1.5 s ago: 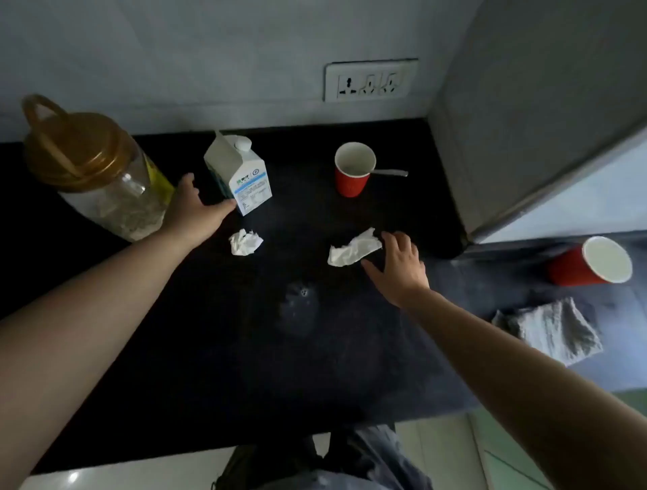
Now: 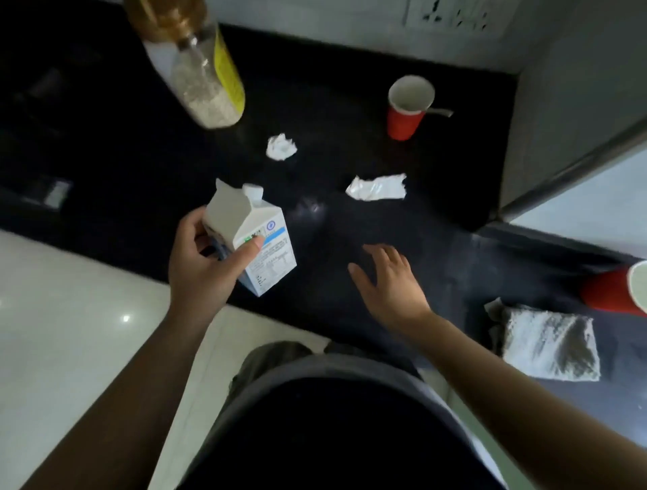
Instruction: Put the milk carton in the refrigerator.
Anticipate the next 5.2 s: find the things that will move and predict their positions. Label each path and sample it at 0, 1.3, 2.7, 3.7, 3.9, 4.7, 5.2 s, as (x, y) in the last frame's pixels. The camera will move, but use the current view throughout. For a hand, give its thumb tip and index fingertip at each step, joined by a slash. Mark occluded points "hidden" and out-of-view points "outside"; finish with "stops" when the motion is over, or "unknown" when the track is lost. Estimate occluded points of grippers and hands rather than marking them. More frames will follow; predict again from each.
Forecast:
white and blue milk carton: (251, 240) outside hidden hidden hidden hidden hidden
left hand: (259, 240)/(221, 209) outside unknown
right hand: (351, 263)/(364, 241) outside unknown

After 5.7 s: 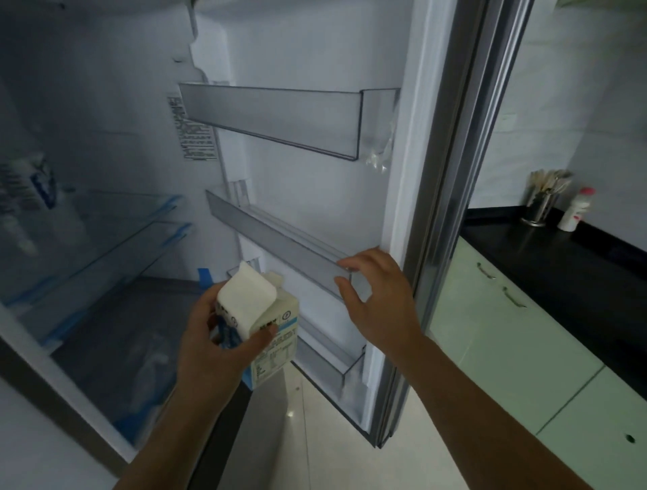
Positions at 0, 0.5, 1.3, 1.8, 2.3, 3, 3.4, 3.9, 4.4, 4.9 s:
white and blue milk carton: (258, 323) (317, 277) (324, 255) (242, 294) (55, 275) outside outside outside stops
grey upper refrigerator door: (323, 197) (332, 174) stops
left hand: (270, 337)/(243, 289) (341, 275)/(311, 240) (353, 244)/(323, 219) (288, 267)/(242, 254) (101, 243)/(36, 225) (18, 210)/outside (15, 209)/outside (73, 205)/(5, 194) (305, 183)/(304, 174) (329, 192)/(318, 197)
right hand: (340, 274)/(340, 264) (404, 233)/(404, 221) (405, 211)/(411, 200) (296, 240)/(285, 228) (131, 233)/(125, 226) (113, 231)/(110, 231) (112, 231)/(109, 231) (178, 194)/(175, 184) (328, 179)/(329, 168) (383, 200)/(385, 198)

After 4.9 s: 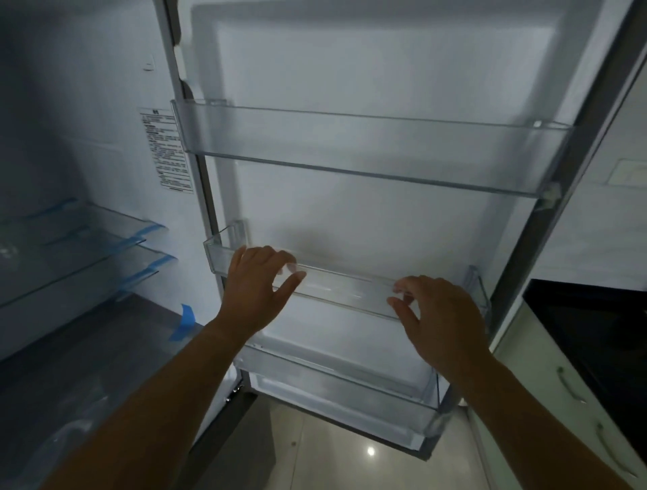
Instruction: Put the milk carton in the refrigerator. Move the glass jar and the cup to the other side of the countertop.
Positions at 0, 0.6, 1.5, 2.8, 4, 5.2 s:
grey upper refrigerator door: (369, 217) (369, 217) (283, 331) outside outside hidden
left hand: (304, 270)/(294, 270) (244, 317)/(242, 282) outside outside outside unknown
right hand: (388, 299)/(395, 292) (345, 382)/(354, 351) outside outside outside unknown

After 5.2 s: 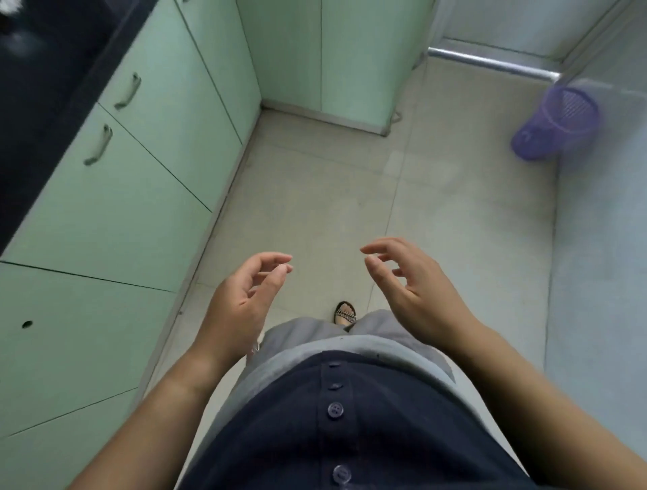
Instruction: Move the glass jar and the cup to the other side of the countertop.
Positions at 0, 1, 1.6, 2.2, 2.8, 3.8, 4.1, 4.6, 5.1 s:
clear jar with gold lid: hidden outside outside outside outside outside outside outside (80, 132)
red paper cup: hidden outside outside outside outside outside outside outside (72, 6)
left hand: (282, 269)/(295, 262) outside outside outside outside outside outside outside outside
right hand: (369, 255)/(359, 252) outside outside outside outside outside outside outside (60, 3)/outside

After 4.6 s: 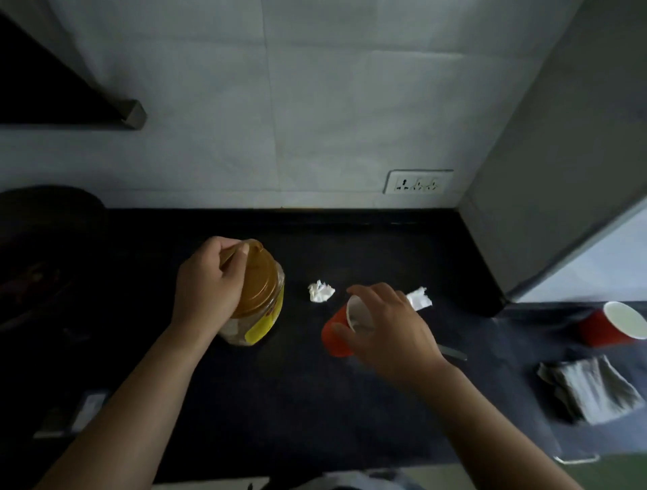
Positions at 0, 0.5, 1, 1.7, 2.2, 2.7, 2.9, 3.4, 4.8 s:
clear jar with gold lid: (251, 293) outside outside hidden hidden hidden hidden outside outside
red paper cup: (345, 327) outside outside hidden hidden hidden hidden outside outside
metal spoon: (451, 353) outside outside hidden hidden hidden hidden outside outside
left hand: (245, 245)/(244, 240) outside outside unknown
right hand: (334, 319)/(346, 280) outside outside unknown

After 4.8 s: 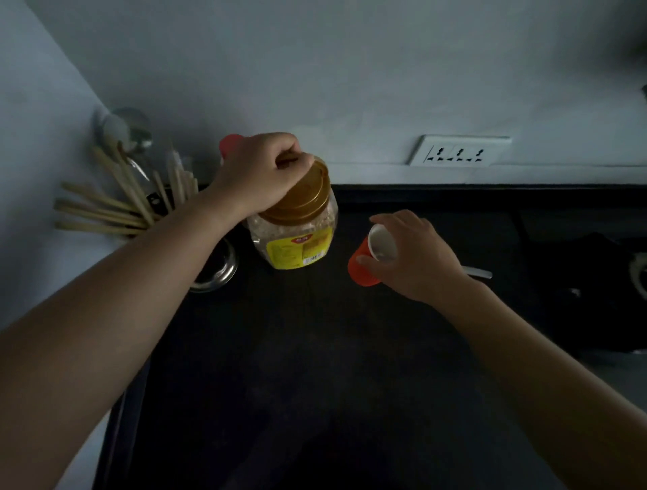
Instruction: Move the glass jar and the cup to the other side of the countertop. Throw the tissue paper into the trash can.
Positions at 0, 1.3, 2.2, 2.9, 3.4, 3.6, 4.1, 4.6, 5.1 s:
red paper cup: (371, 256) (357, 235) (357, 235) (357, 235) (357, 235) (357, 235) hidden hidden hidden
metal spoon: (475, 272) (383, 225) (238, 222) (195, 215) hidden hidden hidden hidden hidden
left hand: (314, 153)/(304, 165) (284, 193)/(261, 147) (239, 348)/(225, 319) (233, 354)/(224, 326) (268, 379)/(262, 357) outside/(373, 479) outside outside outside
right hand: (357, 257)/(371, 211) (403, 224)/(397, 221) (283, 199)/(281, 204) (190, 224)/(187, 209) (334, 375)/(336, 354) outside outside outside outside

